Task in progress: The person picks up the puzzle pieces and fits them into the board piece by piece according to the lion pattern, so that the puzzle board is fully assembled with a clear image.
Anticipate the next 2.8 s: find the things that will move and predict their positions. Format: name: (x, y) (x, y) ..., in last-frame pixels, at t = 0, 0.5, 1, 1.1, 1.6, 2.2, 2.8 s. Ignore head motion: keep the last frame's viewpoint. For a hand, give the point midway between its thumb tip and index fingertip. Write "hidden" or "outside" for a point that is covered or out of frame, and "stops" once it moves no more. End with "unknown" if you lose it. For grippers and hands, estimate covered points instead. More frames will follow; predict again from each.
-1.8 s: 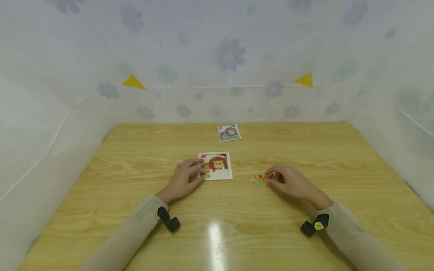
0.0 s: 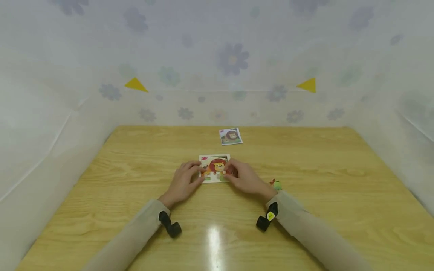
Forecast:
orange and green puzzle piece: (224, 174) (213, 173) stops
right hand: (226, 175) (216, 172) (215, 173) (215, 173) (216, 172) (217, 176) (225, 174)

